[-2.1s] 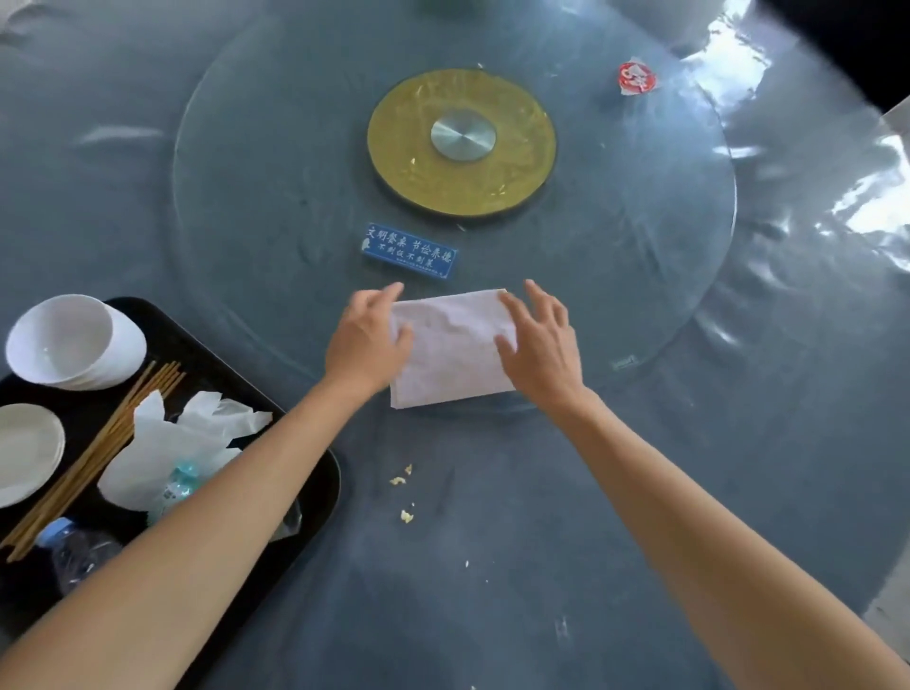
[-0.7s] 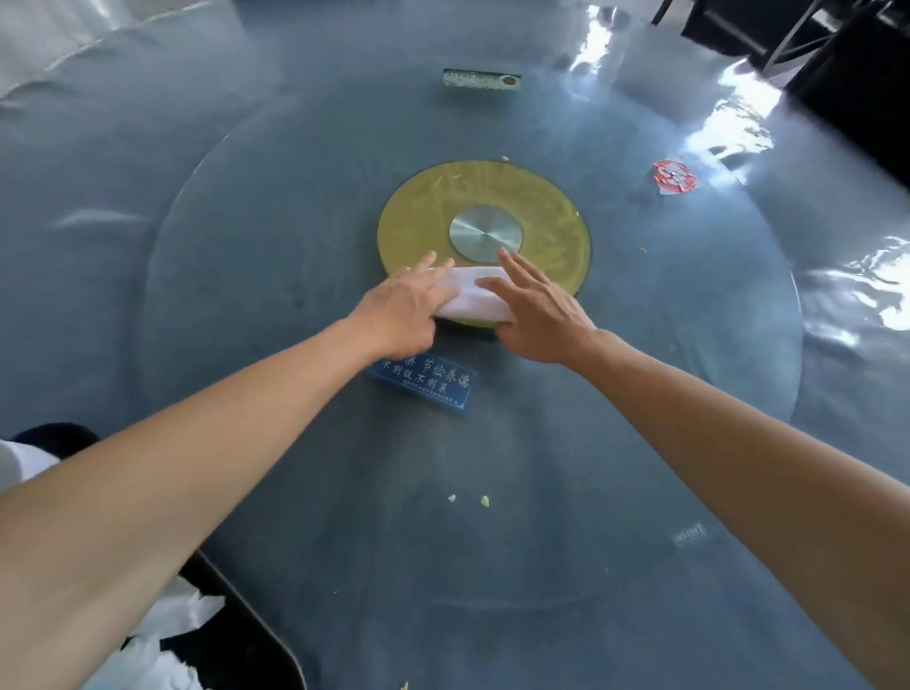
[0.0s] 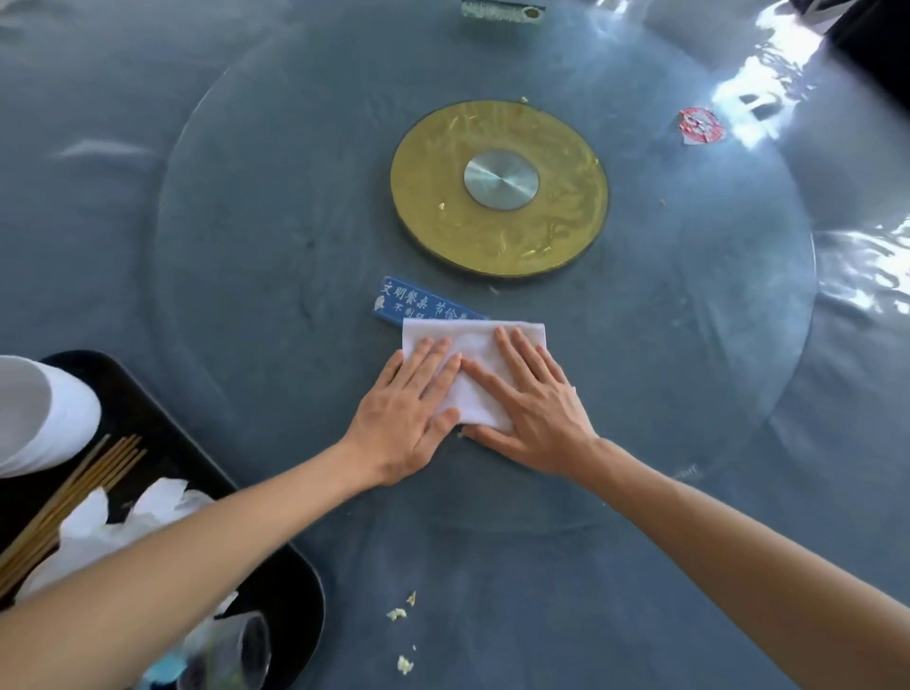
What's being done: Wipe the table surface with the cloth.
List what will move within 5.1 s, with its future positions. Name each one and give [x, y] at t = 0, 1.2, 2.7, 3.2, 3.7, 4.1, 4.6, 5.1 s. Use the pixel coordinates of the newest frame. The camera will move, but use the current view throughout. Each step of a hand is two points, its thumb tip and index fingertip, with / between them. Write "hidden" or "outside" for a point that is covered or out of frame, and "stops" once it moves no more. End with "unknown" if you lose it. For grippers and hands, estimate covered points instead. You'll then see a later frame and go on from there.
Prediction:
white folded cloth: [473, 370] [551, 276] [466, 181] [427, 470] [507, 211] [457, 529] [497, 267] [466, 318]
left hand: [452, 410]/[449, 359] [377, 363]/[373, 320] [385, 323]/[370, 285] [330, 284]/[324, 250] [393, 318]/[391, 280] [361, 295]/[361, 260] [412, 316]/[408, 277] [408, 301]/[399, 271]
right hand: [467, 424]/[472, 356] [503, 286]/[502, 253] [452, 209]/[432, 195] [485, 491]/[406, 476] [486, 239]/[470, 220] [520, 535]/[442, 532] [511, 317]/[468, 269] [550, 361]/[487, 306]

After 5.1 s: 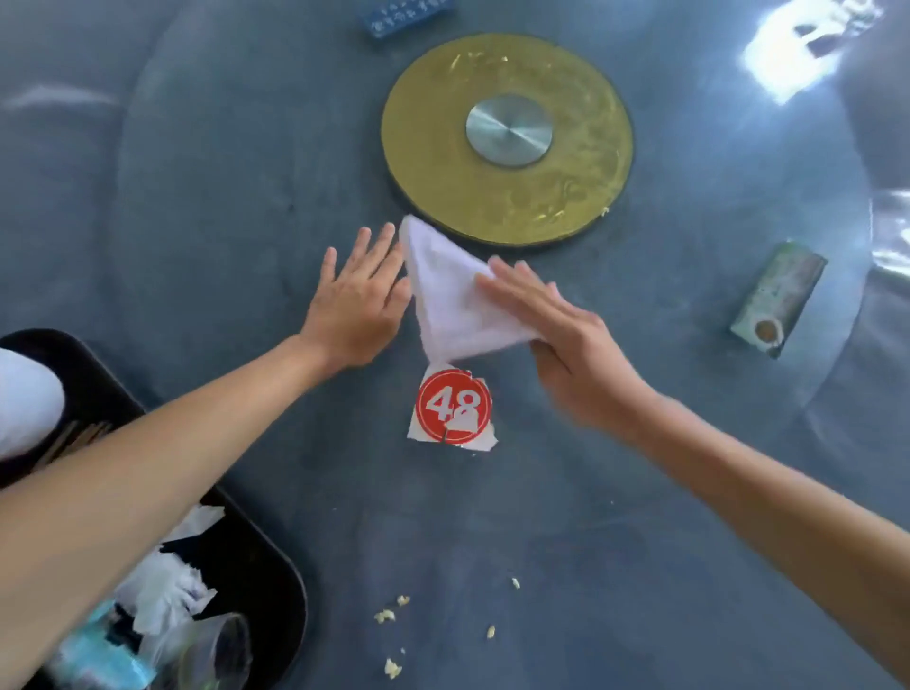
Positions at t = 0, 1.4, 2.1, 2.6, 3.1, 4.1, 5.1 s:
white folded cloth: [462, 299] [485, 232] [529, 113] [411, 496] [573, 74] [399, 291] [498, 350]
round glass turntable with gold center: [509, 131] [507, 128] [507, 130] [508, 132] [510, 129] [492, 135] [513, 154]
left hand: [399, 276]/[390, 240] [361, 266]/[372, 225] [391, 280]/[382, 239] [335, 230]/[336, 192] [422, 239]/[429, 204] [244, 378]/[236, 342] [458, 405]/[469, 321]
right hand: [558, 349]/[487, 284] [496, 283]/[451, 240] [559, 149]/[521, 110] [454, 519]/[384, 512] [601, 106]/[567, 76] [413, 343]/[367, 285] [507, 389]/[495, 330]

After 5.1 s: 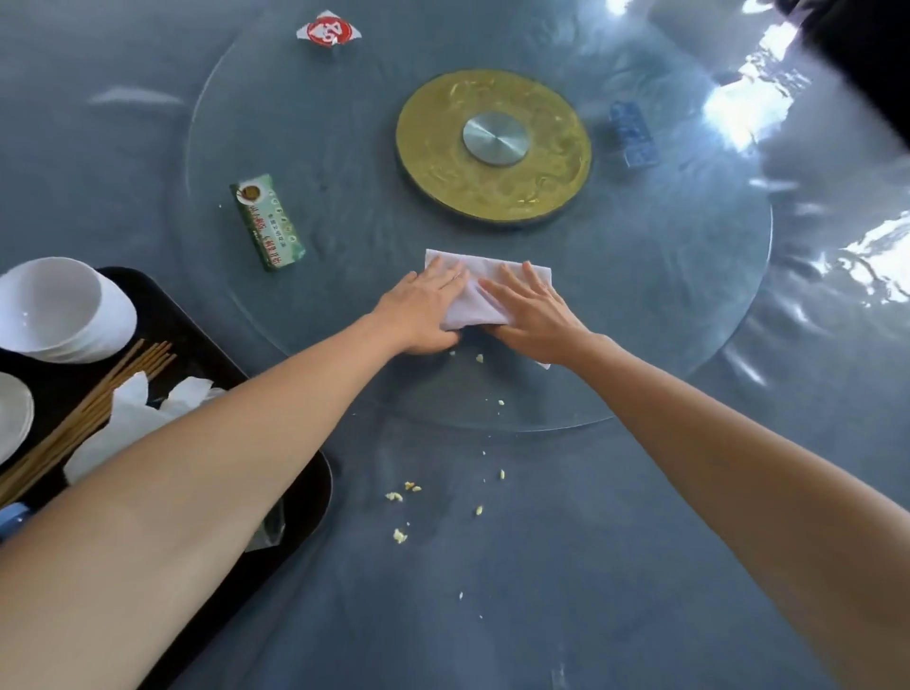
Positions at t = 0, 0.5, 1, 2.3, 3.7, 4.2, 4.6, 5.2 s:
white folded cloth: [486, 292] [487, 443] [616, 501] [485, 400] [447, 492] [461, 642] [481, 570] [495, 584]
left hand: [454, 333]/[464, 270] [446, 479]/[462, 426] [412, 412]/[427, 415] [387, 398]/[423, 412] [386, 531]/[419, 493] [361, 689]/[431, 616] [399, 618]/[438, 550] [381, 629]/[425, 548]
right hand: [493, 323]/[484, 278] [511, 495]/[484, 443] [626, 568]/[610, 494] [464, 442]/[438, 414] [481, 547]/[454, 504] outside/[477, 635] [516, 646]/[493, 586] [543, 658]/[512, 585]

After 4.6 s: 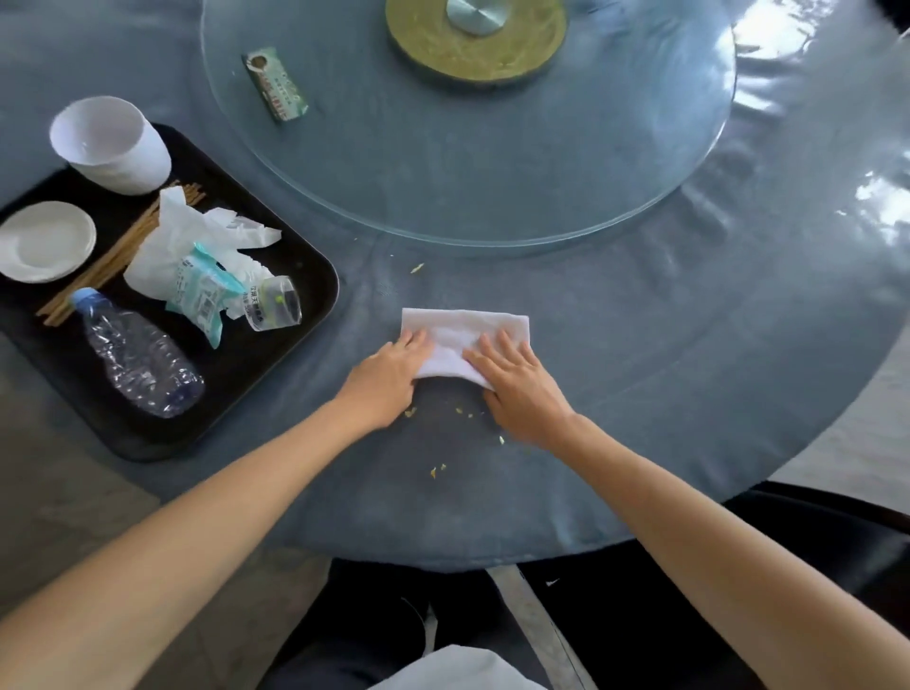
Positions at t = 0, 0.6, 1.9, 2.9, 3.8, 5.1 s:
white folded cloth: [464, 344] [468, 316] [436, 414] [428, 380] stops
round black waste bin with metal rim: hidden [347, 636] [347, 636] [347, 636] [347, 636] outside
left hand: [396, 376]/[428, 332] [379, 351]/[413, 295] [361, 454]/[386, 440] [345, 477]/[315, 416] outside outside
right hand: [491, 394]/[475, 368] [504, 359]/[482, 323] [484, 460]/[453, 425] [392, 476]/[368, 425] [373, 630]/[365, 590] outside/[360, 678]

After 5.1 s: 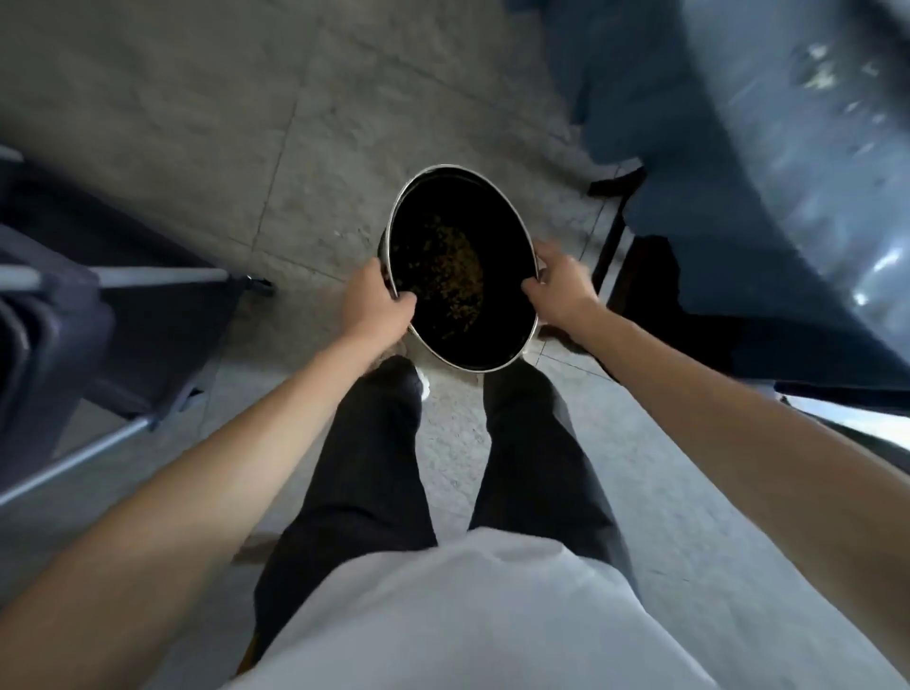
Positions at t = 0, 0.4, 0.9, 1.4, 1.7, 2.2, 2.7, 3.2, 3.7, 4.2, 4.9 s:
white folded cloth: outside outside outside outside outside [798, 103] outside [638, 197] [817, 98] [788, 157] [606, 191]
round black waste bin with metal rim: [461, 269] [531, 256] [598, 235] [634, 226] [637, 232] [633, 203] [655, 184] [634, 196] [611, 229] [616, 243] [558, 249]
left hand: [405, 297]/[395, 283] [467, 274]/[445, 260] [545, 252]/[538, 251] [586, 239]/[573, 231] [592, 240]/[571, 231] [592, 222]/[577, 212] [616, 203]/[596, 195] [585, 231]/[578, 222] [565, 257]/[549, 252] [575, 265]/[557, 266] [522, 275]/[509, 269]
right hand: [530, 284]/[517, 246] [619, 273]/[608, 208] outside outside outside [762, 133]/[757, 79] outside [667, 224]/[646, 179] [786, 159]/[783, 98] [818, 198]/[805, 156] [639, 224]/[618, 186]

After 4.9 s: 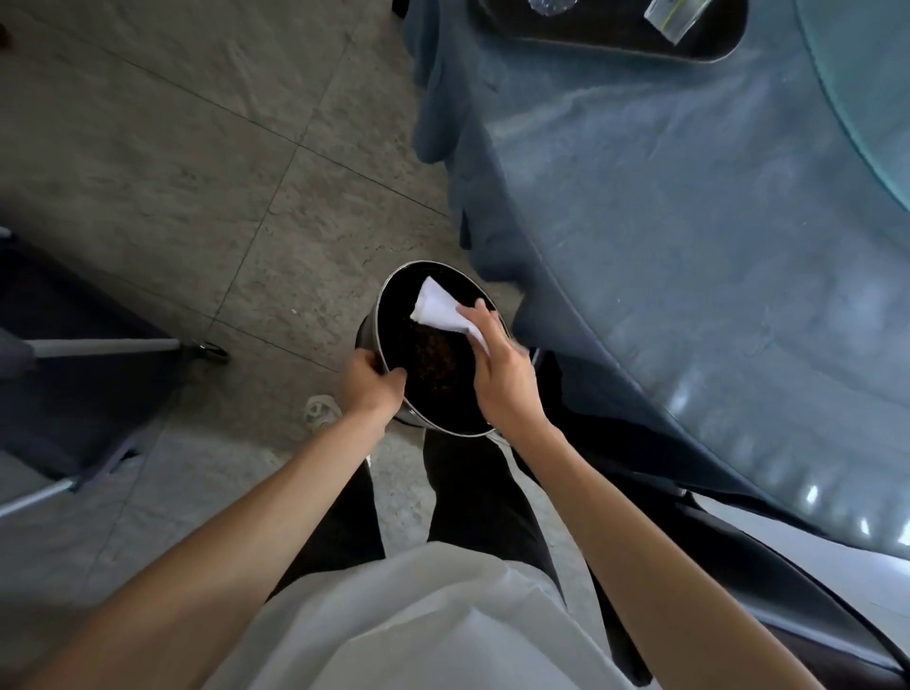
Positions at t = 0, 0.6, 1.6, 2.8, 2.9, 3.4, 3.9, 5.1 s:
white folded cloth: [449, 314] [397, 344] [356, 352] [13, 81] outside outside outside outside
round black waste bin with metal rim: [438, 351] [384, 363] [374, 368] [373, 352] stops
left hand: [401, 373]/[392, 367] [335, 380]/[332, 373] [333, 367]/[337, 371] outside outside outside outside outside
right hand: [477, 342]/[461, 311] [403, 333]/[403, 328] [366, 343]/[357, 342] outside/[48, 29] outside outside outside outside

